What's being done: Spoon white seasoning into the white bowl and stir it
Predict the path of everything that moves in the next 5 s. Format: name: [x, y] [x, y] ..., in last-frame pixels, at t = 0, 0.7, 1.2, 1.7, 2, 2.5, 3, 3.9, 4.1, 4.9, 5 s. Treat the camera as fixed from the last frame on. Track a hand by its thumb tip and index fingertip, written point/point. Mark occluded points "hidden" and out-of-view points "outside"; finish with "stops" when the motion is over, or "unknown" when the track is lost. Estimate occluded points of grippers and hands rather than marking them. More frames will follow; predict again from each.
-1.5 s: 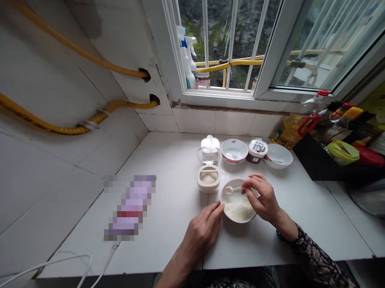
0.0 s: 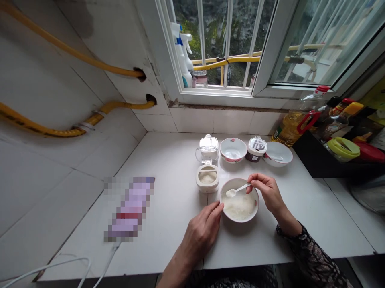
small white plastic spoon: [238, 190] [219, 176] [234, 195] [235, 196] [235, 193] [231, 175] [233, 179] [241, 190] [234, 179] [249, 188] [250, 194]
right hand: [250, 181]/[248, 183] [238, 182]/[228, 183] [244, 188]/[239, 193] [247, 187]/[243, 194] [247, 184]/[244, 187] [247, 173]/[244, 174] [249, 180]/[243, 183] [255, 182]/[252, 183] [250, 174]/[248, 174] [259, 190]/[252, 194] [258, 196]/[251, 202]

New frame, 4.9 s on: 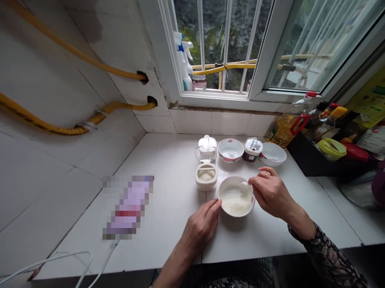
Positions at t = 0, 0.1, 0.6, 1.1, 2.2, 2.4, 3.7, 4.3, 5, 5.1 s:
small white plastic spoon: [245, 184] [246, 190] [240, 192] [236, 189] [238, 183] [227, 167] [236, 187] [225, 166] [236, 188] [235, 191]
right hand: [255, 186]/[248, 190] [253, 191]/[247, 197] [250, 188]/[245, 193] [247, 182]/[244, 188] [250, 176]/[249, 178] [242, 164]/[239, 166] [248, 180]/[246, 182] [241, 167]/[237, 168] [245, 182]/[242, 187] [243, 184]/[239, 189]

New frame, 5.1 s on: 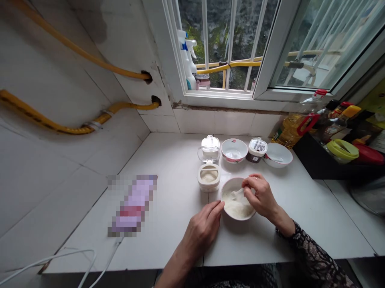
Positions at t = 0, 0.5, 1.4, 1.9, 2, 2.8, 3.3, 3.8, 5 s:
small white plastic spoon: [238, 193] [237, 190] [230, 174] [232, 194] [233, 191] [238, 191] [239, 180] [213, 173] [239, 188]
right hand: [246, 187]/[243, 192] [249, 182]/[246, 186] [247, 177]/[241, 179] [243, 187]/[238, 191] [244, 186]/[239, 190] [251, 181]/[248, 184] [252, 171]/[250, 173] [234, 178]/[224, 180] [251, 180]/[248, 181]

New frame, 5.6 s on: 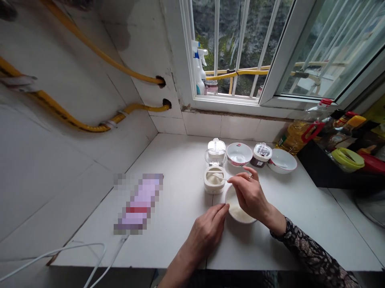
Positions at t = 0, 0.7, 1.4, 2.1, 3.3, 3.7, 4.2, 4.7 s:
small white plastic spoon: [222, 179] [238, 197] [245, 190] [228, 174] [246, 198] [238, 195] [243, 192] [242, 185]
right hand: [239, 182]/[230, 183] [248, 191]/[244, 195] [257, 181]/[255, 183] [244, 179]/[237, 181] [255, 194]/[251, 199] [250, 188]/[247, 195] [255, 184]/[252, 188] [256, 178]/[253, 180]

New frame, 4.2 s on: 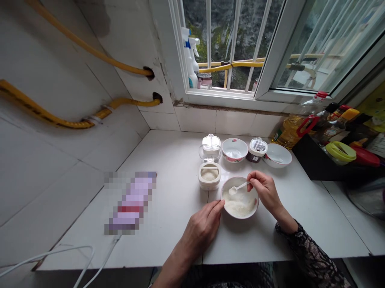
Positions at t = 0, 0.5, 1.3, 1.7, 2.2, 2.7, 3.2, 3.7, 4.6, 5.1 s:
small white plastic spoon: [239, 187] [238, 181] [239, 186] [234, 190] [238, 185] [215, 176] [237, 187] [233, 191] [218, 172] [213, 174]
right hand: [251, 179]/[248, 183] [251, 173]/[249, 175] [252, 178]/[247, 183] [245, 183]/[241, 187] [251, 176]/[248, 178] [232, 177]/[224, 180] [245, 185]/[241, 189] [244, 184]/[241, 189] [231, 169]/[226, 173] [223, 170]/[216, 176]

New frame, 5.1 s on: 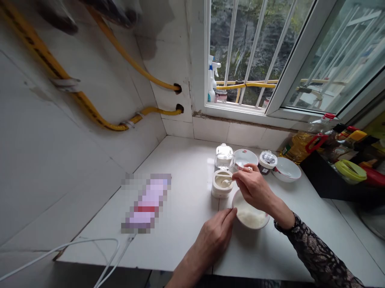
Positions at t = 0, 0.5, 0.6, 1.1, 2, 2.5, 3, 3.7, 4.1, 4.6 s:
small white plastic spoon: [228, 181] [225, 181] [225, 180] [236, 176] [249, 201] [248, 197] [249, 197] [251, 199] [245, 173] [234, 183]
right hand: [237, 179]/[231, 183] [234, 178]/[228, 183] [234, 180]/[228, 185] [247, 173]/[243, 174] [259, 194]/[254, 199] [259, 192]/[256, 196] [259, 191]/[256, 194] [265, 192]/[262, 193] [254, 179]/[250, 180] [249, 188]/[243, 190]

